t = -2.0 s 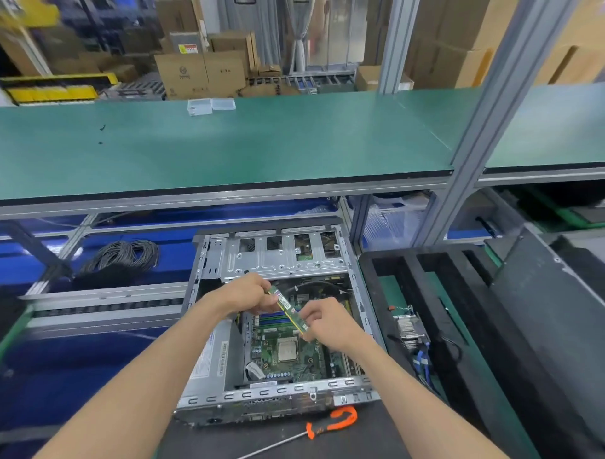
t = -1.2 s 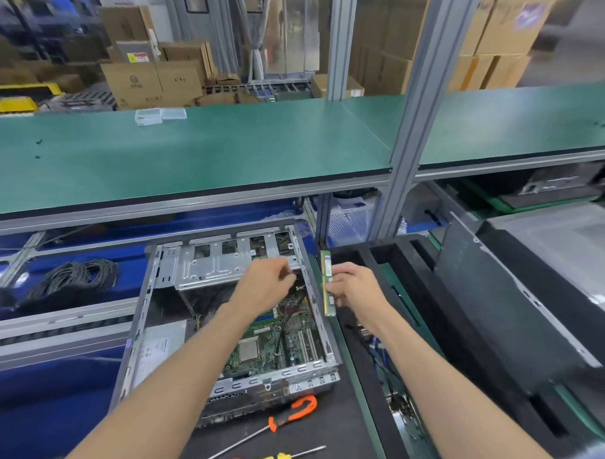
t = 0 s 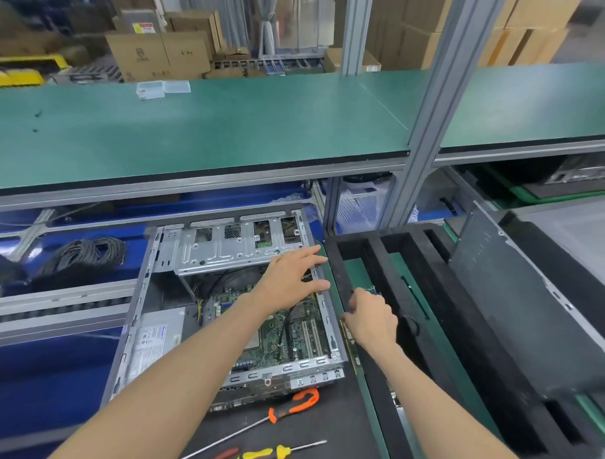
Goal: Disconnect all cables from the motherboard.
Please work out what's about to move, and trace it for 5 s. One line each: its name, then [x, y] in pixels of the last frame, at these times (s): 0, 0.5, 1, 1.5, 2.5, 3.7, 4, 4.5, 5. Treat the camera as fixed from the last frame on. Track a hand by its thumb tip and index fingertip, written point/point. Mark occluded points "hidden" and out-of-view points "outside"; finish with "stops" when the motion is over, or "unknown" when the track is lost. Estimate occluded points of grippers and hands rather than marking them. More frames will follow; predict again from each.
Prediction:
square CPU chip: [252, 340] [252, 340] [252, 340] [252, 340] [252, 340] [254, 336] [253, 335] [240, 319] [270, 269]
left hand: [329, 281]/[327, 254] [265, 272]/[265, 265] [235, 316]/[241, 316] [226, 325]/[243, 322] [227, 327]/[241, 326] [245, 345]/[241, 330] [245, 347]/[240, 329] [234, 331]/[227, 314] [267, 280]/[262, 266]
right hand: [344, 310]/[352, 305] [290, 260]/[292, 260] [262, 318]/[259, 315] [257, 350]/[269, 328] [256, 315]/[264, 310] [267, 302]/[267, 300] [269, 308]/[267, 303] [266, 308]/[253, 306] [258, 277]/[272, 287]

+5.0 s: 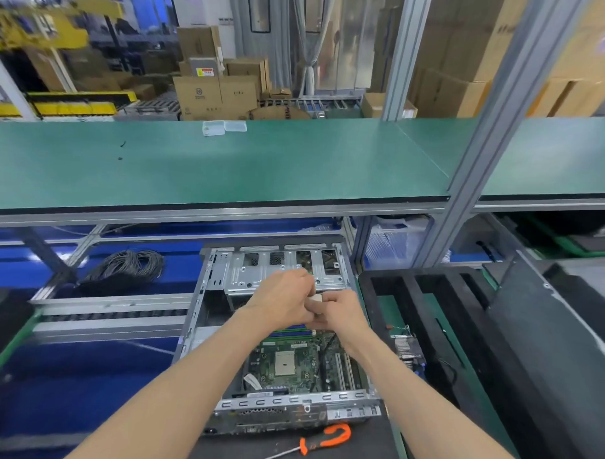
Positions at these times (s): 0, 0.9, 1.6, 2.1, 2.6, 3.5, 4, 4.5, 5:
square CPU chip: [316, 298] [382, 313] hidden hidden [378, 332] stops
thin black cable: [325, 348] [325, 348] [325, 348] [325, 348] [325, 348] hidden hidden hidden [295, 333]
left hand: [313, 309]/[309, 295] [366, 303]/[370, 283] [368, 305]/[372, 283] [345, 287]/[350, 277] [289, 334]/[291, 335] [269, 329]/[268, 332] [261, 335]/[262, 336] [286, 356]/[288, 359] [291, 340]/[289, 345]
right hand: [304, 304]/[319, 316] [391, 319]/[381, 314] [390, 343]/[378, 327] [383, 328]/[379, 313] [317, 307]/[306, 306] [312, 358]/[296, 366] [310, 367]/[304, 366] [288, 356]/[308, 356] [304, 333]/[297, 328]

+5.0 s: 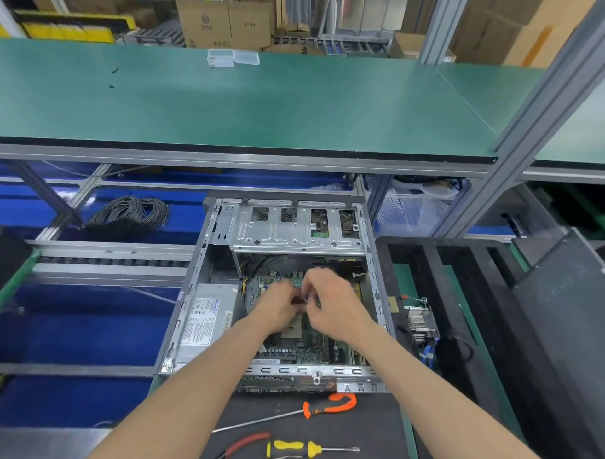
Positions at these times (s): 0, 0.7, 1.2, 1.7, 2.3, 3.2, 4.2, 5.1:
right hand: [315, 301]/[308, 295] [327, 345]/[324, 343] [320, 339]/[317, 341] [320, 331]/[314, 335] [316, 337]/[311, 340] [314, 338]/[307, 341] [318, 341]/[319, 350] [331, 335]/[331, 332]

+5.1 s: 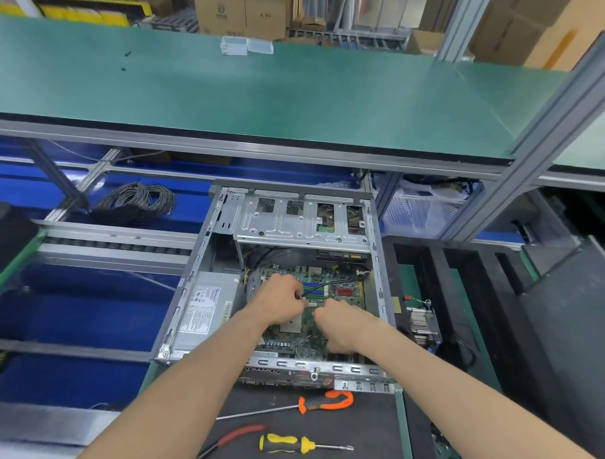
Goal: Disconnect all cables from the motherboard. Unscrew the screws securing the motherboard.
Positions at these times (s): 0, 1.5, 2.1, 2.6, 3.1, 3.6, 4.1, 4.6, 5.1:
long orange-handled screwdriver: [298, 406] [298, 406] [298, 406] [298, 406] [285, 408] [282, 404] [290, 367] [321, 297] [338, 274]
thin black cable: [314, 289] hidden hidden hidden [318, 325] stops
left hand: [306, 298]/[288, 303] [283, 293]/[296, 270] [283, 283]/[295, 280] [281, 336]/[286, 329] [263, 408]/[263, 396] [266, 412]/[260, 415] [270, 381]/[263, 384] [264, 272]/[262, 276] [278, 260]/[283, 271]
right hand: [331, 332]/[332, 329] [329, 293]/[334, 269] [313, 291]/[312, 273] [305, 352]/[307, 346] [307, 426]/[309, 425] [297, 423]/[294, 409] [292, 387]/[309, 391] [331, 303]/[349, 322] [313, 281]/[299, 264]

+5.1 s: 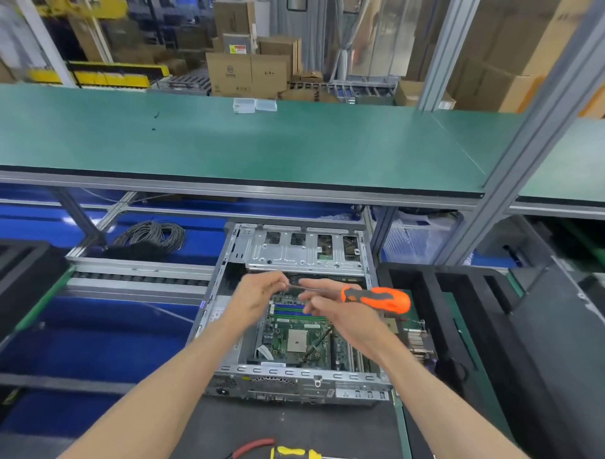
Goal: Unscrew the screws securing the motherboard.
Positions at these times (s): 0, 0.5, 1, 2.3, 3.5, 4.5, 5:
long orange-handled screwdriver: [336, 294] [348, 243] [332, 223] [283, 228] [292, 258] [267, 264] [264, 235]
left hand: [284, 283]/[289, 292] [252, 274]/[256, 276] [250, 285]/[258, 277] [275, 229]/[282, 227] [267, 276]/[275, 272] stops
right hand: [313, 298]/[301, 284] [301, 256]/[294, 267] [294, 240]/[285, 251] [270, 252]/[276, 261] [273, 280]/[275, 287] [260, 283]/[269, 293] [235, 216]/[255, 202]

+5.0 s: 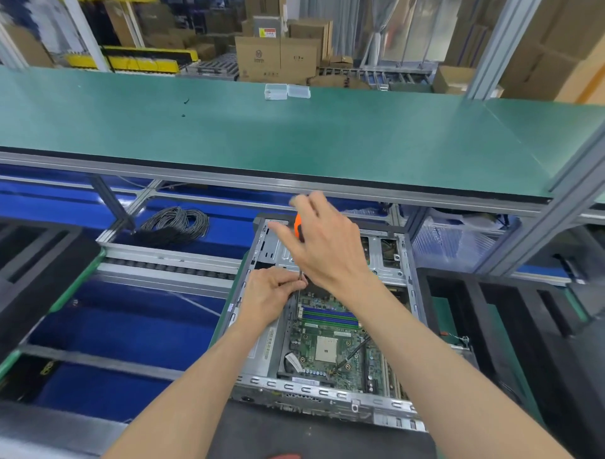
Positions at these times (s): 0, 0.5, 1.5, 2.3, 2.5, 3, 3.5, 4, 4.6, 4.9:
long orange-handled screwdriver: [300, 237] [300, 264] [304, 264] [301, 265] [305, 262] [307, 263] [304, 266] stops
left hand: [301, 280]/[306, 276] [299, 284]/[302, 283] [302, 286]/[306, 285] [300, 287]/[302, 286] [303, 286]/[305, 285] [304, 288]/[305, 288] [300, 284]/[312, 283] [305, 286]/[307, 285] [306, 287]/[307, 284] [302, 289]/[310, 290]
right hand: [273, 218]/[296, 202] [287, 233]/[287, 234] [283, 230]/[301, 220] [305, 239]/[290, 245] [284, 226]/[305, 218] [290, 223]/[307, 223] [309, 239]/[298, 250] [303, 236]/[296, 236] [297, 234]/[297, 233] [310, 243]/[293, 242]

